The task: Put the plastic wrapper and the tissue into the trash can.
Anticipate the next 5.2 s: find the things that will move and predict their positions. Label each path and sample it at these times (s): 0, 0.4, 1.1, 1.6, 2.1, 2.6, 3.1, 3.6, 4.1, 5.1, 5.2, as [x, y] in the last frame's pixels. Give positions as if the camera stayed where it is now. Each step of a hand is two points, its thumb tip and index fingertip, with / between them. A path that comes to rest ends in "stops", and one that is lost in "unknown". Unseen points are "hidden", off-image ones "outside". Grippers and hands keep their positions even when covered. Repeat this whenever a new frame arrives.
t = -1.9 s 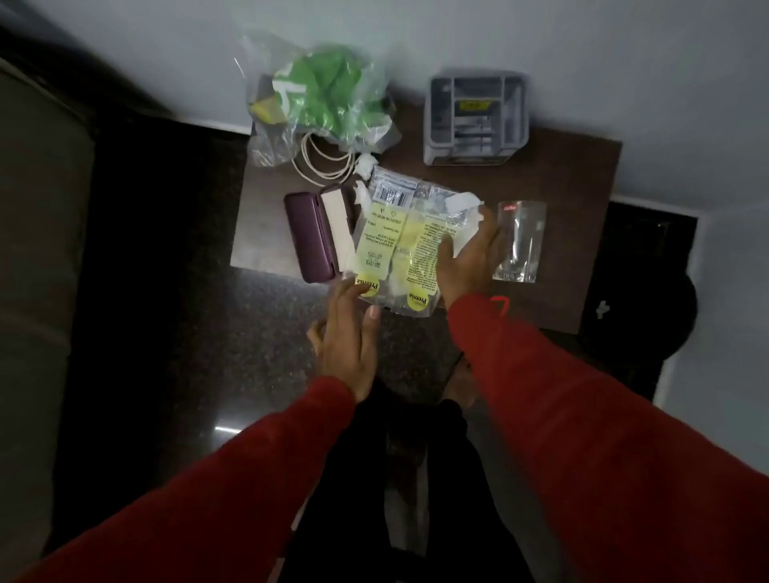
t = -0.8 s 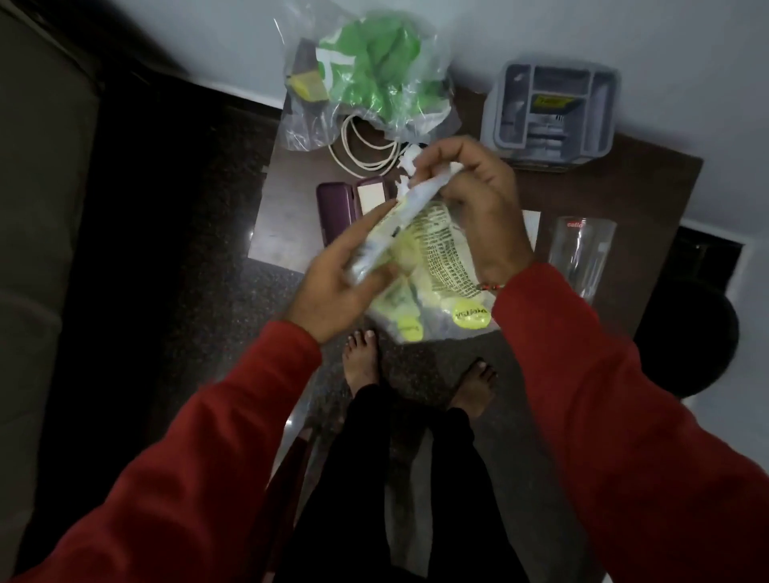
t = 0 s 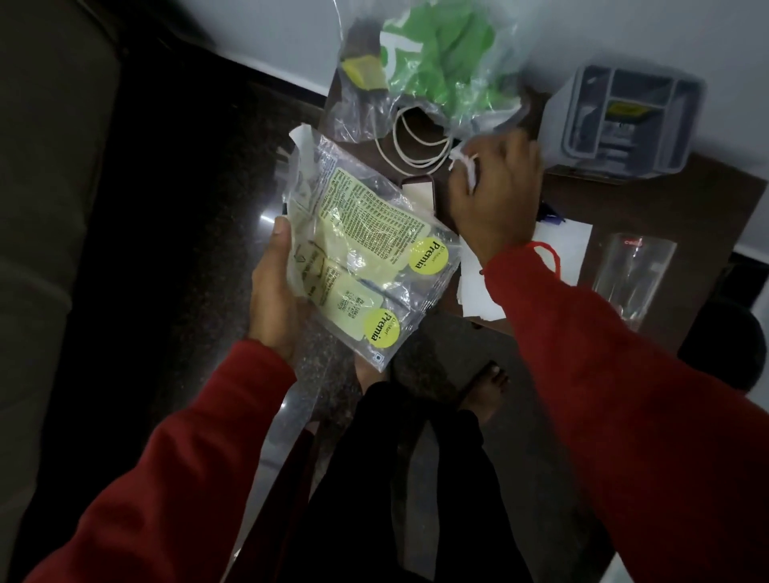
clear plastic wrapper with yellow labels: [364, 250] [353, 235] hidden hidden [372, 270] [398, 291] [630, 441] [766, 489] outside [735, 365] [720, 359]
clear plastic bag with green print: [430, 66] [423, 68] hidden hidden [282, 181] [309, 190] [667, 288] outside outside [745, 361] [730, 362]
crumpled white tissue piece: [464, 168] [473, 68] [485, 163] [493, 234] [451, 173] [530, 182] [683, 402] outside hidden hidden hidden
small crumpled white tissue wad: [463, 158] [463, 158] [463, 158] [463, 158] [459, 154] [532, 163] [695, 398] outside hidden hidden hidden
right hand: [464, 164]/[471, 157] [466, 70]/[469, 69] unknown

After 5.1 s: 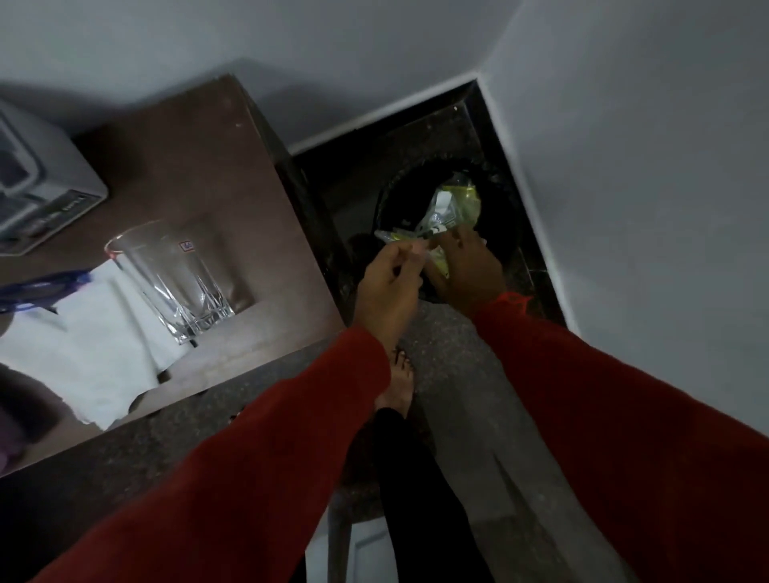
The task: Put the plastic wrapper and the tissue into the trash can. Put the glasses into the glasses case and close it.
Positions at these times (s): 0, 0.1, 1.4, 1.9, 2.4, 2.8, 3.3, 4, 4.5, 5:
clear plastic wrapper with yellow labels: [439, 222] [434, 223] [431, 220] [409, 249] stops
small crumpled white tissue wad: hidden hidden [438, 229] [426, 237] [414, 244] stops
purple glasses case: [10, 435] [10, 435] [10, 435] [10, 435] [10, 435] [10, 435] outside outside outside [6, 400]
blue glasses: [42, 291] [42, 291] [42, 291] [42, 291] [42, 291] [42, 291] [42, 291] [30, 287] [3, 273] outside
left hand: [420, 242]/[434, 245] [420, 250]/[435, 250] [413, 276]/[430, 263] [299, 268]/[307, 257] outside outside outside outside outside outside
right hand: [429, 254]/[438, 242] [422, 272]/[429, 257] [434, 262]/[434, 249] [399, 235]/[393, 228] [42, 337]/[13, 318] outside outside outside/[8, 305] outside outside

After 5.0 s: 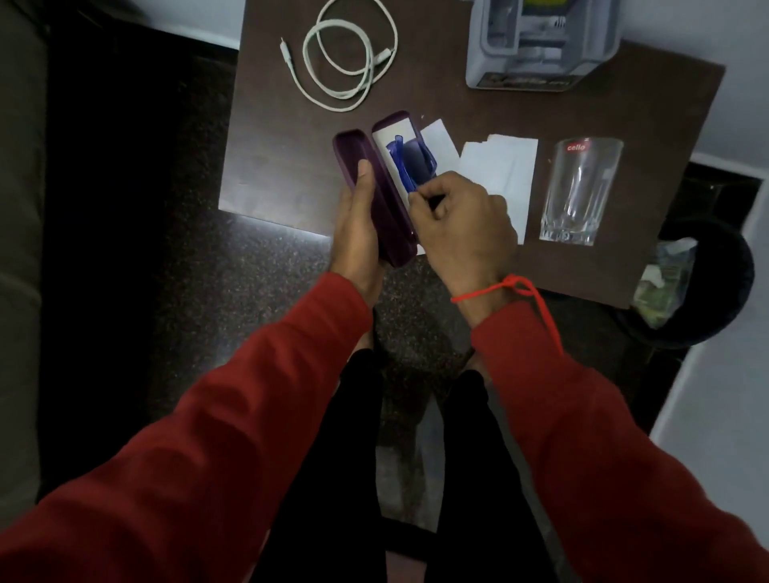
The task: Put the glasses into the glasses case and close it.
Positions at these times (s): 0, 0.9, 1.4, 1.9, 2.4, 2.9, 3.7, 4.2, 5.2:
purple glasses case: [387, 186] [404, 208] [402, 215] [411, 216] [405, 211] [393, 211] [394, 212] [394, 215] [468, 144]
blue glasses: [412, 166] [424, 204] [429, 215] [433, 206] [415, 201] hidden hidden hidden hidden
left hand: [372, 170]/[390, 178] [385, 190]/[400, 195] [384, 195]/[395, 198] [389, 191]/[404, 195] [372, 197]/[416, 207] [412, 210]/[396, 195] [412, 204]/[399, 197] [421, 208]/[407, 194] [431, 156]/[409, 160]
right hand: [415, 191]/[421, 194] [428, 210]/[436, 188] [461, 214]/[453, 210] [455, 218]/[462, 217] [438, 218]/[435, 209] [407, 245]/[423, 220] [408, 239]/[420, 219] [417, 233]/[424, 216] [523, 142]/[541, 130]

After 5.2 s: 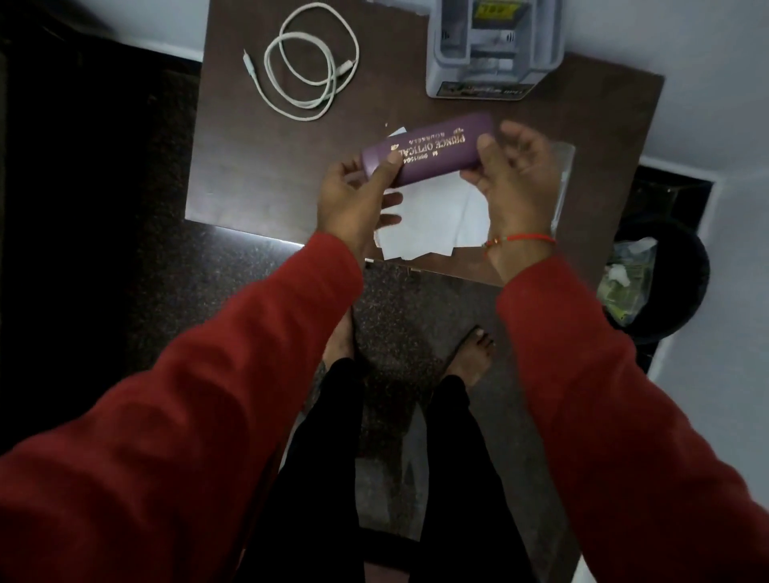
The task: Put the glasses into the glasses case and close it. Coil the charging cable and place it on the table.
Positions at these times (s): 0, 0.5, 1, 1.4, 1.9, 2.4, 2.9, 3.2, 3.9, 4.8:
purple glasses case: [429, 149] [453, 120] [466, 114] stops
white charging cable: [304, 65] [304, 65] [304, 65] [304, 65] [308, 63] [306, 89] [301, 178] [315, 189] [303, 179] [279, 189]
left hand: [393, 160]/[373, 166] [414, 118]/[395, 121] [401, 122]/[396, 104] [351, 175]/[348, 156] [325, 130]/[313, 82] [313, 128]/[290, 123] [248, 139]/[265, 169] [256, 128]/[261, 181] [240, 137]/[284, 148] [261, 175]/[274, 181]
right hand: [480, 146]/[496, 134] [482, 121]/[496, 113] [492, 164]/[509, 114] [456, 201]/[464, 166] [432, 205]/[428, 175] [401, 181]/[393, 149] [271, 185]/[315, 118] [311, 168]/[318, 131] [304, 200]/[320, 172] [312, 194]/[317, 133]

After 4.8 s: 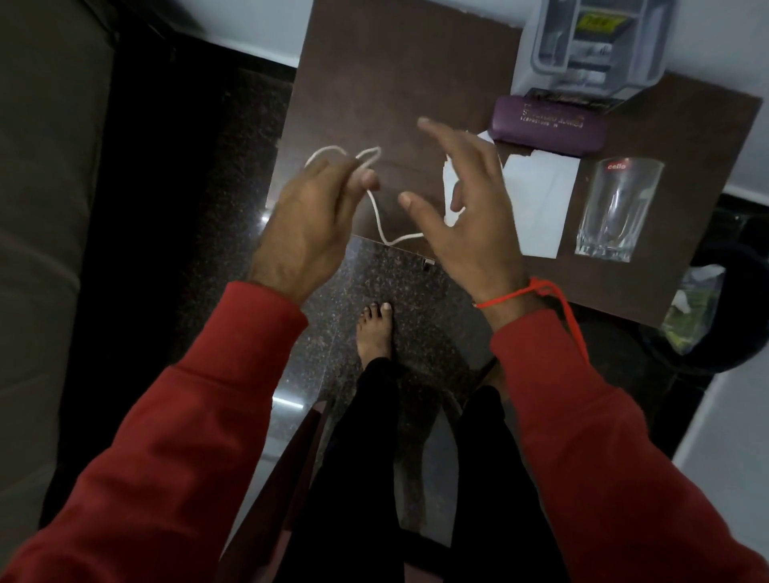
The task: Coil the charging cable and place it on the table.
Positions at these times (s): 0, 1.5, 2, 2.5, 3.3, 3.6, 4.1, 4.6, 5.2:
white charging cable: [369, 186] [421, 172] [465, 148] [394, 79] [417, 85] [493, 186] [419, 99] [470, 203] [480, 159]
left hand: [368, 171]/[372, 178] [431, 127]/[432, 183] [450, 87]/[474, 148] [418, 86]/[411, 106] [458, 94]/[450, 101] [473, 177]/[461, 234] [450, 111]/[450, 128] [461, 131]/[459, 230] [465, 127]/[481, 141]
right hand: [411, 193]/[424, 135] [446, 175]/[436, 193] [491, 153]/[477, 195] [419, 218]/[406, 222] [438, 220]/[426, 228] [499, 174]/[516, 183] [416, 222]/[409, 255] [440, 214]/[460, 204] [486, 130]/[495, 121]

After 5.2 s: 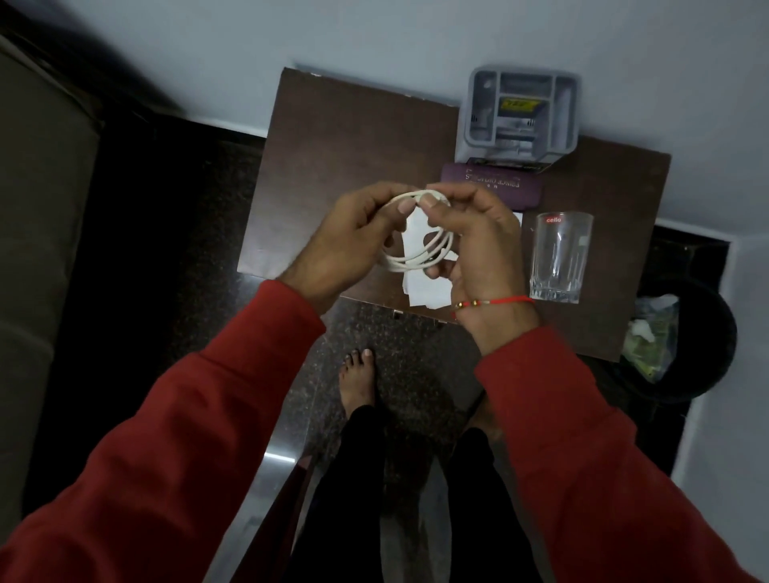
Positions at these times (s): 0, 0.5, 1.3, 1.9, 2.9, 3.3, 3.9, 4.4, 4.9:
white charging cable: [416, 230] [405, 207] [406, 206] [417, 201] [415, 231] [389, 221] [391, 232] [386, 233] [394, 213]
left hand: [404, 201]/[420, 211] [388, 166]/[418, 165] [392, 169]/[380, 165] [381, 164]/[377, 168] [408, 199]/[402, 185] [391, 190]/[386, 174] [406, 202]/[404, 185] [399, 205]/[399, 185] [397, 184]/[400, 178]
right hand: [420, 203]/[426, 197] [435, 176]/[423, 169] [429, 174]/[420, 171] [468, 179]/[468, 167] [455, 201]/[456, 188] [414, 220]/[405, 216] [409, 223]/[409, 223] [406, 224]/[395, 224] [396, 202]/[395, 221]

